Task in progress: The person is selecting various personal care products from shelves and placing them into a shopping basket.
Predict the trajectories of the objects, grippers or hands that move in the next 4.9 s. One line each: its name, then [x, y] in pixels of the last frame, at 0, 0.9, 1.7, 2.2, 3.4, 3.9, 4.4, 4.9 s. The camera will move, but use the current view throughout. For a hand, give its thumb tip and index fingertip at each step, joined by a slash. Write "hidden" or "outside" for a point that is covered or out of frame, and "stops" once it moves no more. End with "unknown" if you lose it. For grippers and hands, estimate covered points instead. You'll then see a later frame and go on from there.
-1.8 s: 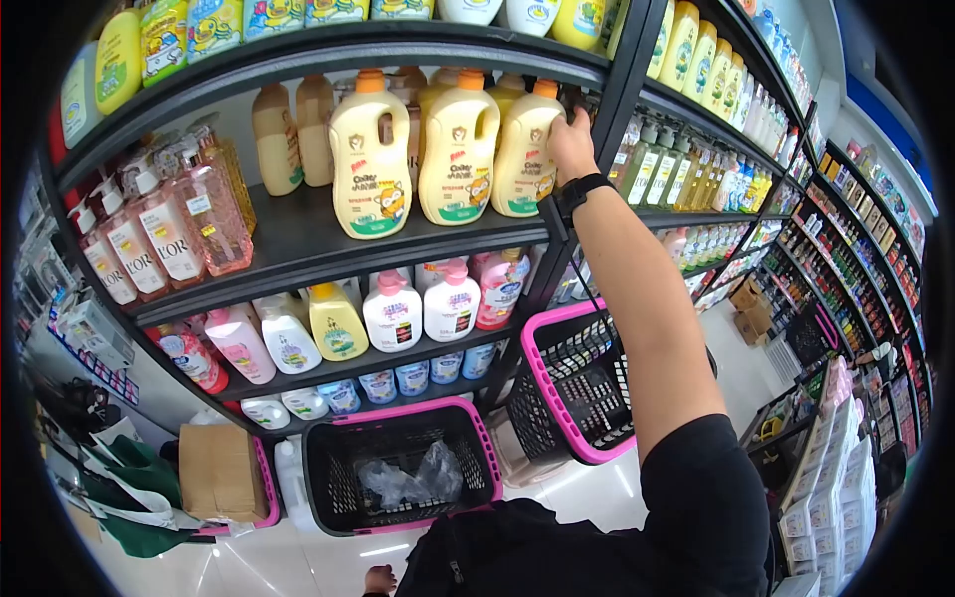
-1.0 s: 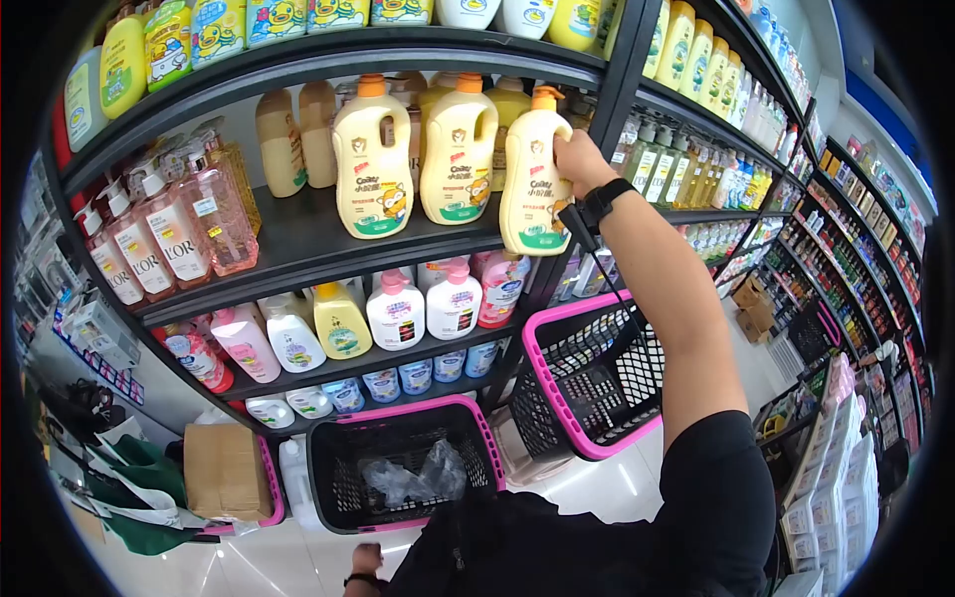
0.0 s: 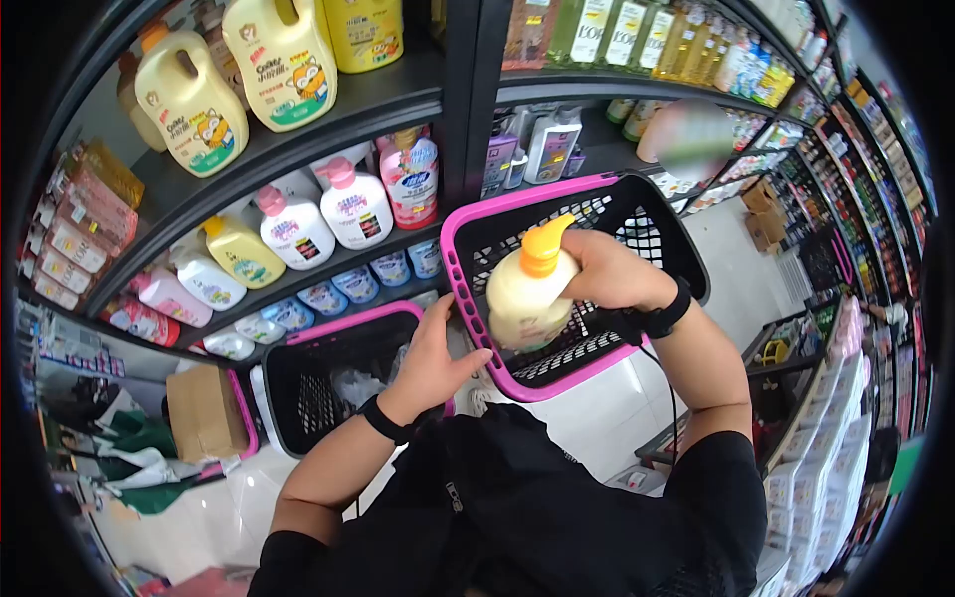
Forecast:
cream baby wash bottle with orange pump: [530, 296] [485, 295] [490, 287] stops
cream baby wash bottle with orange pump: [281, 57] [281, 57] [281, 57] [276, 47] [547, 298] [519, 327] [496, 320] [498, 318]
left hand: [487, 358]/[450, 296] [495, 360]/[460, 324] [435, 386]/[424, 361] [315, 430]/[311, 413] [542, 348]/[519, 280] [514, 401]/[506, 360] [513, 398]/[504, 358] [491, 396]/[482, 362]
right hand: [549, 295]/[528, 259] [499, 292]/[497, 292] [513, 187]/[511, 178] outside/[297, 12] [580, 317]/[548, 282] [532, 332]/[527, 324] [510, 324]/[503, 314] [520, 300]/[517, 293]

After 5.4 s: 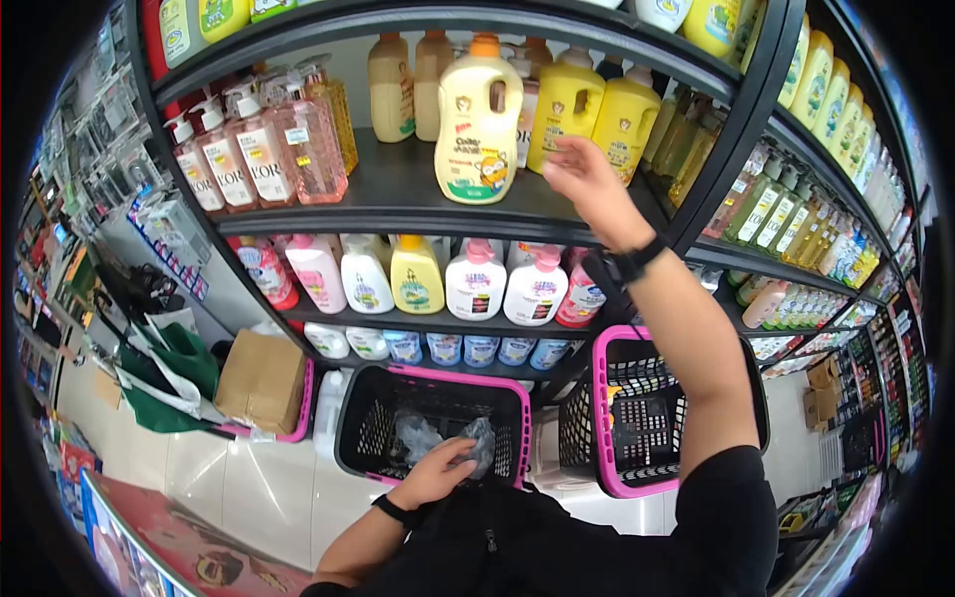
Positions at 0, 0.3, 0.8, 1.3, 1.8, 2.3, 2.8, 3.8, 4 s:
cream baby wash bottle with orange pump: [477, 125] [479, 125] [491, 193] [585, 433] [651, 438] [603, 448] [595, 451] hidden hidden
left hand: [475, 467]/[476, 443] [402, 469]/[404, 450] [401, 424]/[402, 395] [583, 480]/[577, 411] [614, 483]/[617, 449] [613, 490]/[619, 455] [612, 485]/[620, 453] [462, 460]/[471, 431] [417, 450]/[421, 422]
right hand: [546, 168]/[553, 146] [508, 92]/[498, 105] [533, 137]/[515, 170] [613, 447]/[596, 421] [660, 448]/[654, 436] [615, 462]/[606, 450] [603, 466]/[595, 451] [471, 235]/[470, 203] [334, 158]/[367, 114]

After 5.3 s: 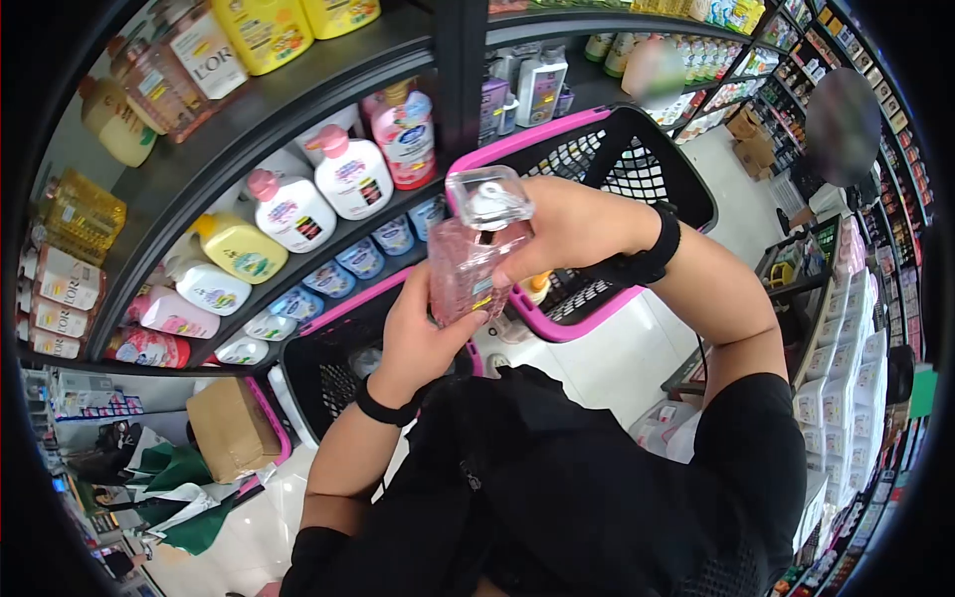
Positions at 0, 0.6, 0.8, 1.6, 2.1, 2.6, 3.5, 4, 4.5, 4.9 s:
pink bottle with clear pump: [475, 257] [548, 212] [535, 218] stops
pink L'OR bottle with white pump: [70, 279] [70, 279] [70, 279] [70, 279] [70, 279] [70, 273] [182, 436] [491, 256] [575, 194] [547, 222]
left hand: [482, 316]/[451, 262] [542, 330]/[530, 290] [545, 335]/[534, 296] [512, 343]/[503, 308] [352, 437]/[345, 407] [271, 487]/[262, 469] [237, 439]/[209, 385] [476, 303]/[446, 245] [537, 283]/[531, 253] [532, 277]/[529, 256]
right hand: [502, 288]/[469, 228] [553, 226]/[546, 210] [538, 229]/[533, 212] [546, 238]/[547, 212] [259, 206]/[240, 180] [77, 296]/[80, 255] [241, 437]/[220, 371] [496, 285]/[457, 206] [563, 229]/[556, 208] [547, 255]/[536, 235]

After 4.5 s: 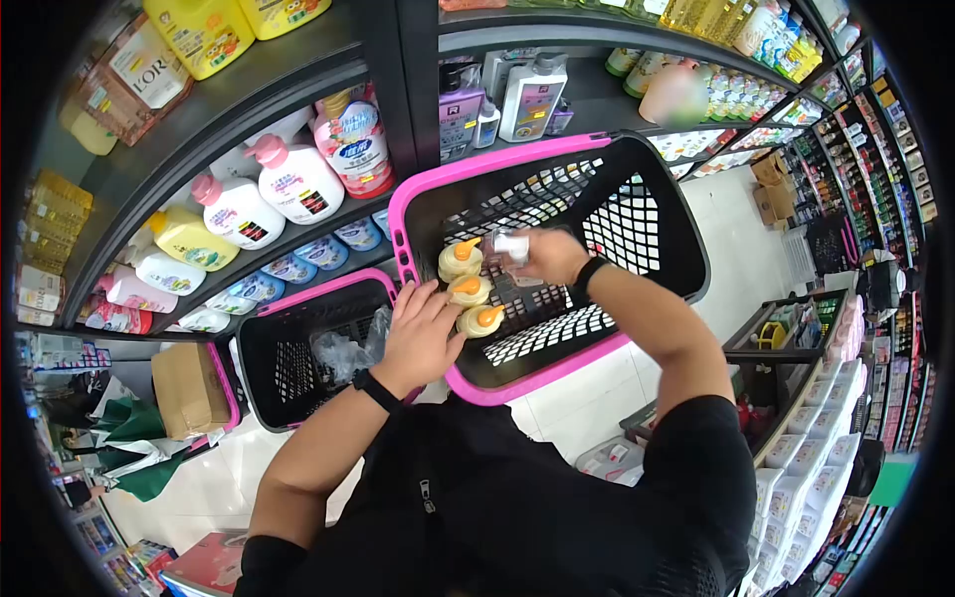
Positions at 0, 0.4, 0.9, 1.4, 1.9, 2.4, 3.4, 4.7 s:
pink L'OR bottle with white pump: [40, 290] [40, 290] [40, 290] [40, 290] [40, 290] [40, 290] [75, 360] [528, 264]
left hand: [460, 340]/[460, 307] [457, 332]/[457, 308] [456, 327]/[458, 306] [452, 328]/[455, 307] [431, 352]/[428, 317] [258, 430]/[262, 420] [159, 426]/[158, 410] [461, 305]/[460, 285]
right hand: [516, 274]/[515, 248] [507, 286]/[501, 262] [506, 277]/[506, 249] [501, 279]/[506, 248] [556, 228]/[558, 219] [103, 257]/[100, 237] [86, 392]/[77, 355] [537, 279]/[531, 257]

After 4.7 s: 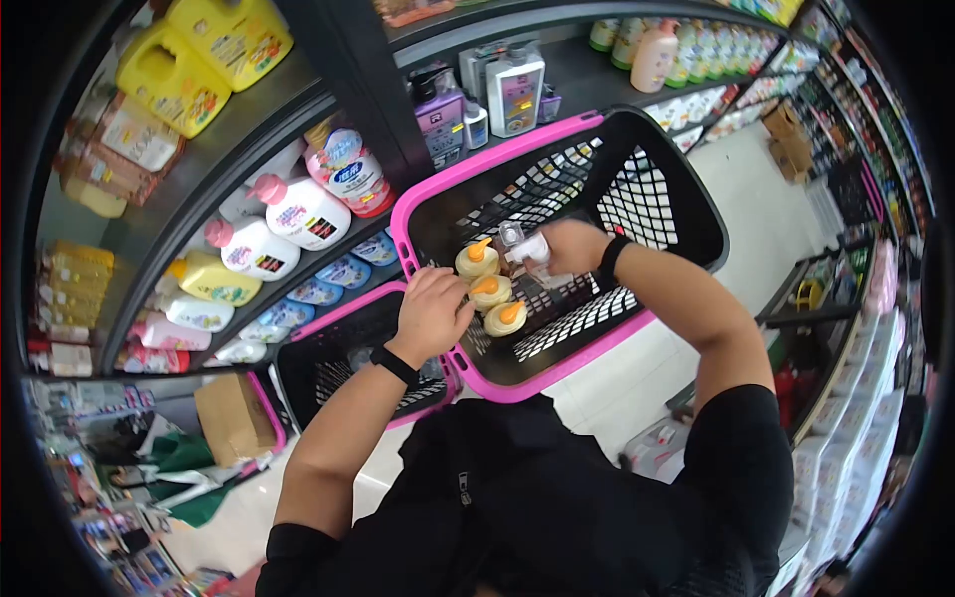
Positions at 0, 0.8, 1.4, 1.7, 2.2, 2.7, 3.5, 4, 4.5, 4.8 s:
pink L'OR bottle with white pump: [537, 257] [526, 282] stops
pink L'OR bottle with white pump: [67, 358] [67, 358] [67, 358] [67, 358] [67, 358] [66, 362] [66, 365] [77, 401] [145, 466] [190, 469]
left hand: [470, 307]/[467, 288] [459, 296]/[459, 288] [459, 304]/[457, 291] [440, 321]/[435, 296] [146, 370]/[127, 367] [65, 367]/[56, 371] [70, 372]/[67, 361] [92, 400]/[84, 379] [207, 449]/[195, 406] [293, 431]/[268, 382]
right hand: [548, 270]/[538, 248] [534, 293]/[523, 271] [533, 293]/[533, 270] [557, 295]/[552, 268] [518, 233]/[523, 218] [229, 362]/[223, 334] [70, 373]/[64, 342] [86, 405]/[77, 375] [183, 453]/[165, 400] [280, 442]/[274, 405]

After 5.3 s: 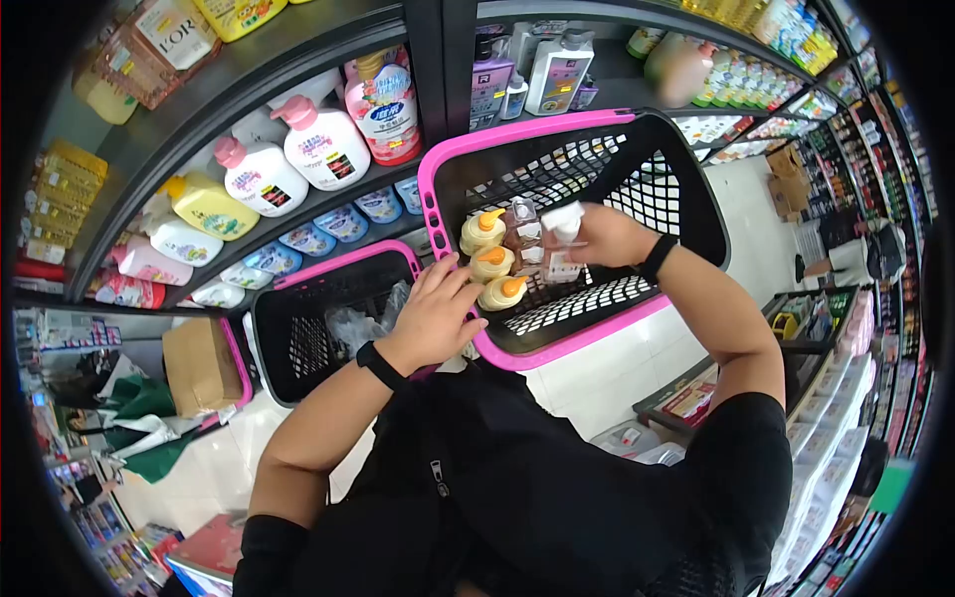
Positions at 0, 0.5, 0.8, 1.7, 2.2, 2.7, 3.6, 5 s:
pink L'OR bottle with white pump: [563, 249] [536, 260] [530, 255] [532, 254] [531, 242] [518, 264] hidden hidden
pink floral bottle with gold pump: [384, 109] [384, 109] [384, 109] [384, 109] [384, 109] [384, 109] [392, 117] [319, 286]
left hand: [477, 324]/[480, 290] [483, 319]/[483, 291] [483, 318]/[486, 287] [484, 318]/[485, 288] [486, 318]/[486, 290] [480, 326]/[478, 291] [272, 387]/[271, 367] [331, 343]/[276, 270]
right hand: [568, 260]/[558, 234] [558, 286]/[549, 268] [553, 290]/[543, 273] [553, 268]/[552, 274] [541, 267]/[537, 276] [572, 244]/[573, 242] [373, 69]/[407, 64] [246, 296]/[269, 248]

